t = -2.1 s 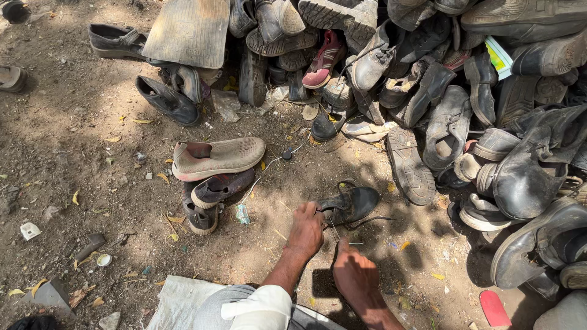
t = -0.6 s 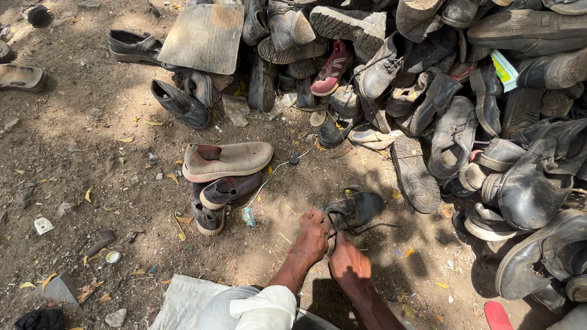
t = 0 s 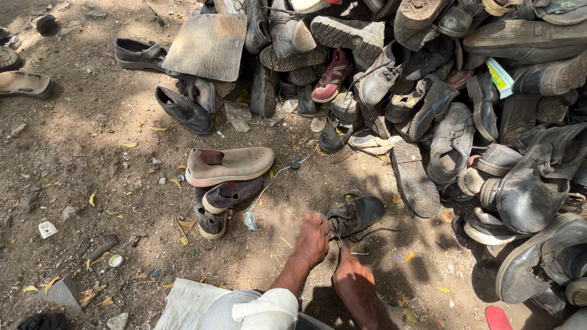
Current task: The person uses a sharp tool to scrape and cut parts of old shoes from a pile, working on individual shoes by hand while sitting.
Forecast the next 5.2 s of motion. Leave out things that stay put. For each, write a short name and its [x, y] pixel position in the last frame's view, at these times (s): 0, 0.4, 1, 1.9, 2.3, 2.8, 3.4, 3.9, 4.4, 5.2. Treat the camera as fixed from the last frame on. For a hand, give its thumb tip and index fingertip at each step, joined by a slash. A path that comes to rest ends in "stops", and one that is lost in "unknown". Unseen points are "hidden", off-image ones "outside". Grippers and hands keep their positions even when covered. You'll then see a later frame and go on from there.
knife with teal handle: [338, 238] [337, 232] [337, 234] [335, 236] [338, 244] [337, 250] [332, 249] [331, 256] [341, 258] [332, 245]
black lace-up shoe: [356, 216] [355, 215] [355, 215] [353, 214] [353, 215] [355, 218] [346, 206] [342, 204] [333, 202] [327, 198]
left hand: [322, 230]/[330, 232] [322, 233]/[332, 230] [323, 232]/[330, 230] [335, 235]/[332, 231] [334, 232]/[330, 229] [332, 230]/[330, 227] [330, 228]/[328, 225] [334, 228]/[330, 224] [345, 244]/[348, 235] [343, 237]/[341, 234]
right hand: [346, 262]/[349, 249] [345, 251]/[347, 250] [344, 257]/[347, 239] [343, 252]/[347, 241] [343, 268]/[343, 262] [342, 268]/[343, 260] [331, 259]/[326, 252] [328, 262]/[330, 254] [339, 262]/[336, 270] [331, 251]/[325, 252]

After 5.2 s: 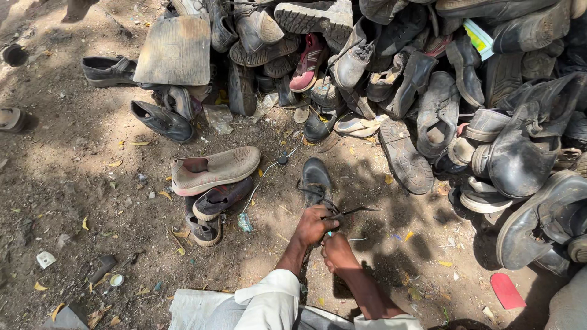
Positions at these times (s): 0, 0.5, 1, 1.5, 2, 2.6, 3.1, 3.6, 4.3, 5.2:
knife with teal handle: [329, 233] [329, 236] [325, 239] [322, 234] [339, 246] [339, 239] [330, 240] [323, 236] [347, 240] [325, 237]
black lace-up shoe: [316, 187] [306, 186] [306, 186] [300, 186] [307, 199] [292, 214] [291, 215] [295, 216] [321, 212] [315, 210]
left hand: [337, 224]/[335, 221] [335, 212]/[335, 210] [332, 206]/[332, 206] [327, 196]/[329, 194] [329, 229]/[331, 226] [336, 219]/[334, 216] [330, 212]/[329, 207] [322, 202]/[319, 209] [333, 222]/[324, 211] [324, 209]/[320, 212]
right hand: [328, 239]/[323, 240] [322, 237]/[322, 244] [318, 240]/[317, 250] [317, 235]/[317, 242] [339, 254]/[337, 261] [337, 245]/[336, 253] [328, 245]/[326, 252] [318, 245]/[316, 252] [346, 253]/[341, 256] [321, 240]/[319, 242]

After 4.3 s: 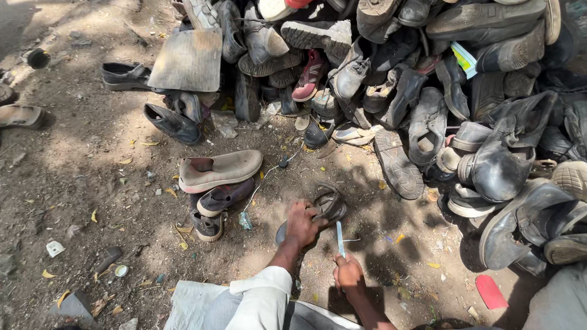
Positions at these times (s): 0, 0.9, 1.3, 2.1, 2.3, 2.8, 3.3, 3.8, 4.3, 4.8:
knife with teal handle: [340, 241] [320, 238] [320, 260] [314, 304] [312, 316] [331, 254] [332, 247] [321, 248] [332, 244] [324, 256]
black lace-up shoe: [316, 213] [311, 210] [313, 211] [313, 208] [305, 206] [309, 213] [298, 212] [300, 212] [293, 231] [301, 231]
left hand: [328, 222]/[320, 212] [319, 210]/[316, 213] [328, 229]/[307, 216] [321, 213]/[312, 207] [313, 208]/[306, 207] [329, 239]/[337, 220] [325, 228]/[322, 222] [325, 217]/[321, 217] [321, 212]/[306, 217] [322, 213]/[315, 215]
right hand: [339, 254]/[334, 257] [316, 240]/[314, 243] [319, 264]/[318, 271] [303, 265]/[300, 272] [307, 280]/[305, 285] [329, 260]/[329, 269] [330, 252]/[337, 249] [317, 250]/[315, 254] [324, 246]/[326, 253] [323, 262]/[321, 272]

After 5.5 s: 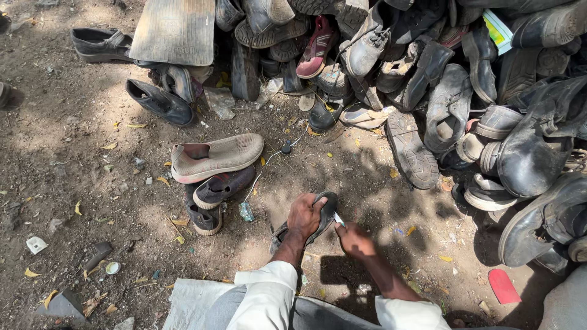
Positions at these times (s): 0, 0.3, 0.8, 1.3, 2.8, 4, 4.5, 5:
knife with teal handle: [339, 220] [338, 234] [341, 220] [340, 228] [319, 264] [330, 267] [320, 262] [348, 249]
left hand: [325, 198]/[318, 203] [321, 193]/[319, 199] [320, 194]/[318, 199] [319, 191]/[319, 200] [306, 188]/[306, 197] [326, 206]/[322, 199] [325, 206]/[320, 203] [295, 188]/[294, 186]
right hand: [340, 223]/[338, 225] [344, 250]/[344, 254] [347, 227]/[349, 235] [346, 241]/[348, 251] [324, 284]/[324, 295] [328, 276]/[330, 290] [320, 265]/[320, 279] [350, 267]/[349, 275]

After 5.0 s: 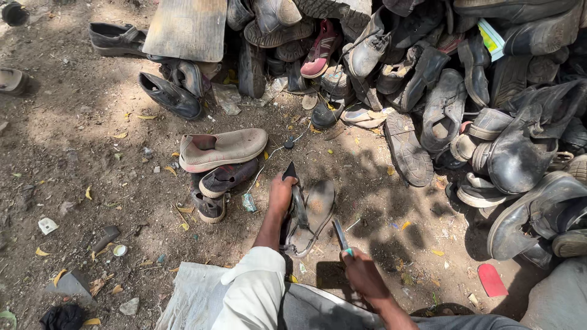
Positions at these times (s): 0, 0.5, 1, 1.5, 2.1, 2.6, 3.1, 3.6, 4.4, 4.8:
knife with teal handle: [342, 238] [316, 250] [312, 251] [334, 239] [329, 228] [344, 241] [347, 233] [356, 233] [355, 250] [359, 252]
black lace-up shoe: [305, 213] [304, 208] [312, 193] [280, 181] [289, 204] [285, 211] [111, 246] hidden hidden hidden
dusty grey-black shoe: [443, 111] [443, 111] [443, 111] [443, 111] [443, 111] [443, 111] [443, 111] [443, 111] [443, 111] [441, 99]
left hand: [293, 179]/[292, 177] [293, 178]/[292, 175] [305, 170]/[305, 163] [308, 179]/[293, 155] [328, 194]/[313, 187] [298, 195]/[298, 179] [111, 256]/[105, 233] [211, 251]/[184, 233] [280, 109]/[242, 73] [446, 142]/[445, 127]
right hand: [343, 255]/[342, 264] [323, 262]/[320, 267] [318, 265]/[319, 279] [338, 251]/[337, 258] [330, 238]/[329, 244] [350, 253]/[347, 238] [354, 250]/[352, 238] [366, 257]/[362, 242] [365, 268]/[364, 260] [375, 266]/[373, 260]

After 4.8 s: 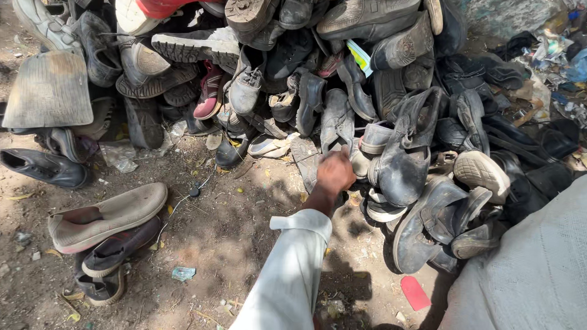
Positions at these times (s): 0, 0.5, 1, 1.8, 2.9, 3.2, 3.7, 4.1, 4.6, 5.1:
knife with teal handle: [272, 306] [279, 306] [301, 270] hidden [288, 289] [265, 277] [262, 280] [264, 288] [258, 298] [268, 295]
dusty grey-black shoe: [337, 124] [256, 215] [265, 272] [271, 245] [266, 238] [273, 237] [275, 241] [276, 242] [280, 244] [269, 244]
black laced shoe with dusty sole: [310, 165] [285, 192] [261, 201] stops
left hand: [344, 167]/[341, 153] [231, 242]/[233, 239] [239, 303]/[240, 300] [249, 285]/[252, 281] [234, 271]/[238, 261] [240, 272]/[245, 264] [245, 276]/[250, 277] [253, 271]/[253, 269] [259, 271]/[256, 268] [254, 286]/[254, 277]
right hand: [290, 318]/[290, 309] [279, 313]/[279, 298] [297, 290]/[303, 280] [256, 289]/[262, 286] [296, 309]/[300, 313] [274, 297]/[274, 300] [262, 284]/[266, 286] [262, 300]/[261, 310] [258, 311]/[255, 323] [267, 304]/[269, 309]

